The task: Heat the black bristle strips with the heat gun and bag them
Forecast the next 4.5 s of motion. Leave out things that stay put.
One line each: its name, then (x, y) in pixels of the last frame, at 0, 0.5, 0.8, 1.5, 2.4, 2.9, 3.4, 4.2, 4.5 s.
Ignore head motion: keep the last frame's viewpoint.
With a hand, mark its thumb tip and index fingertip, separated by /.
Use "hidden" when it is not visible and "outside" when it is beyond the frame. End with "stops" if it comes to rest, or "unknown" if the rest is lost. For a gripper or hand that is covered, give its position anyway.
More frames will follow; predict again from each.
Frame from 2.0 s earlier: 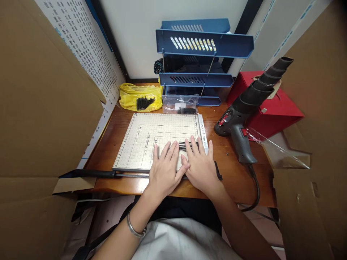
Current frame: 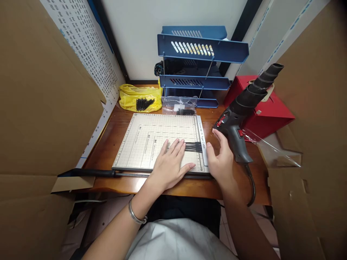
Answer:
left hand: (195, 164)/(187, 143) (201, 166)/(193, 144) (202, 166)/(193, 144) (202, 165)/(194, 144) (202, 166)/(194, 144) (199, 163)/(193, 142) (182, 153)/(179, 135) stops
right hand: (208, 143)/(212, 130) (197, 148)/(202, 130) (198, 148)/(203, 130) (199, 148)/(202, 131) (204, 148)/(207, 131) (234, 143)/(241, 130) (236, 143)/(239, 130) (247, 118)/(224, 107) (247, 114)/(227, 101)

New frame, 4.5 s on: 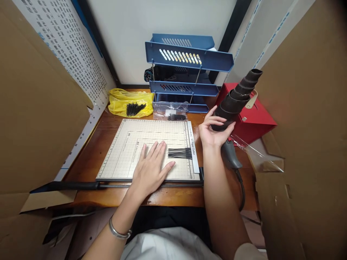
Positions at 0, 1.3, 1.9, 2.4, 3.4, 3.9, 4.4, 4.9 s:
black and grey heat gun: (224, 119) (273, 121) (267, 119) (258, 119) (254, 116) (253, 112) (256, 117) (255, 118)
left hand: (174, 162)/(167, 143) (169, 159)/(165, 144) (168, 159)/(166, 145) (168, 159)/(165, 145) (170, 172)/(166, 148) (165, 163)/(161, 146) (155, 153)/(155, 145) (157, 154)/(155, 145)
right hand: (234, 121)/(215, 107) (240, 136)/(241, 118) (253, 133)/(247, 111) (244, 130)/(250, 107) (241, 127)/(247, 104) (234, 125)/(241, 104) (240, 128)/(241, 110) (241, 130)/(245, 110)

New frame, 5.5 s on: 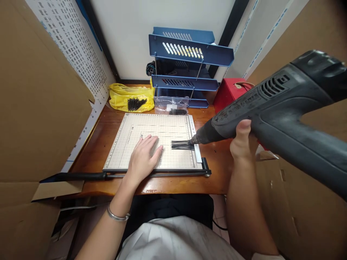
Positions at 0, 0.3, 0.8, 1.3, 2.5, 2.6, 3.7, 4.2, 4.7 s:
black and grey heat gun: (258, 109) (266, 113) (263, 113) (254, 114) (244, 103) (250, 105) (247, 105) (255, 109) (261, 112)
left hand: (161, 146)/(159, 138) (179, 157)/(174, 140) (180, 160)/(177, 142) (148, 149)/(149, 143) (150, 150)/(150, 146) (150, 149)/(151, 146) (177, 152)/(175, 138) (177, 150)/(174, 134) (175, 140)/(173, 136)
right hand: (243, 120)/(240, 104) (253, 126)/(254, 105) (242, 122)/(243, 104) (235, 126)/(235, 107) (232, 114)/(234, 98) (239, 116)/(239, 100) (230, 116)/(229, 102) (239, 119)/(238, 103) (242, 124)/(241, 109)

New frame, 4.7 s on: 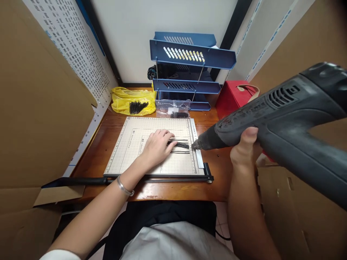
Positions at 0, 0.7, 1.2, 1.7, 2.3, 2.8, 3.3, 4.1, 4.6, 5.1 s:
black and grey heat gun: (265, 117) (261, 110) (251, 103) (275, 112) (267, 109) (215, 125) (223, 128) (230, 126) (229, 123) (229, 123)
bunch of thin black bristle strips: (179, 146) (178, 144) (178, 137) (176, 139) (178, 146) (178, 146) (178, 146) (179, 144) (182, 149) (183, 154)
left hand: (176, 144)/(174, 140) (180, 151)/(176, 140) (174, 135)/(173, 137) (177, 148)/(172, 145) (167, 162)/(161, 174) unknown
right hand: (245, 130)/(243, 114) (242, 120)/(245, 103) (236, 113)/(235, 97) (259, 120)/(255, 103) (249, 119)/(248, 102) (235, 119)/(213, 118) (235, 127)/(222, 115) (235, 131)/(225, 114) (213, 129)/(196, 141) (184, 156)/(187, 159)

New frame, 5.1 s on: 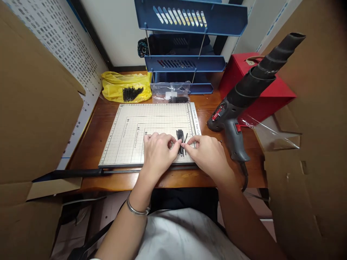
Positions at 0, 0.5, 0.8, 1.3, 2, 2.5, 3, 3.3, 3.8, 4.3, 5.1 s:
clear plastic bag of black strips: (171, 92) (171, 92) (171, 92) (171, 92) (171, 92) (171, 92) (167, 93) (160, 85) (90, 140) (84, 159) (98, 142)
left hand: (179, 141)/(175, 147) (180, 144)/(175, 146) (181, 144)/(175, 146) (179, 143)/(175, 146) (181, 143)/(174, 146) (180, 143)/(175, 146) (178, 141)/(175, 146) (176, 140)/(175, 144) (104, 148)/(131, 133) (90, 173)/(122, 151) (93, 151)/(117, 134)
right hand: (184, 144)/(187, 146) (185, 146)/(187, 147) (185, 145)/(188, 147) (184, 146)/(187, 149) (225, 166)/(224, 169) (206, 140)/(205, 140) (174, 95)/(177, 95) (170, 85)/(168, 86) (128, 150)/(124, 149) (153, 167)/(142, 167) (135, 161)/(135, 158)

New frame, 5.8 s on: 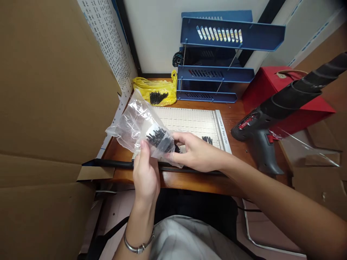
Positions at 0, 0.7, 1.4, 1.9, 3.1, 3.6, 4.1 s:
clear plastic bag of black strips: (145, 131) (151, 136) (156, 136) (160, 132) (158, 97) (175, 99) (186, 90)
left hand: (141, 138)/(155, 131) (145, 139)/(162, 131) (142, 132)/(156, 126) (140, 133)/(114, 112) (175, 154)/(173, 173) (160, 142)/(163, 155) (164, 140)/(166, 155)
right hand: (164, 156)/(158, 153) (160, 165)/(153, 164) (162, 169)/(163, 168) (187, 143)/(184, 146) (169, 128)/(174, 124) (178, 133)/(186, 142) (187, 117)/(189, 126)

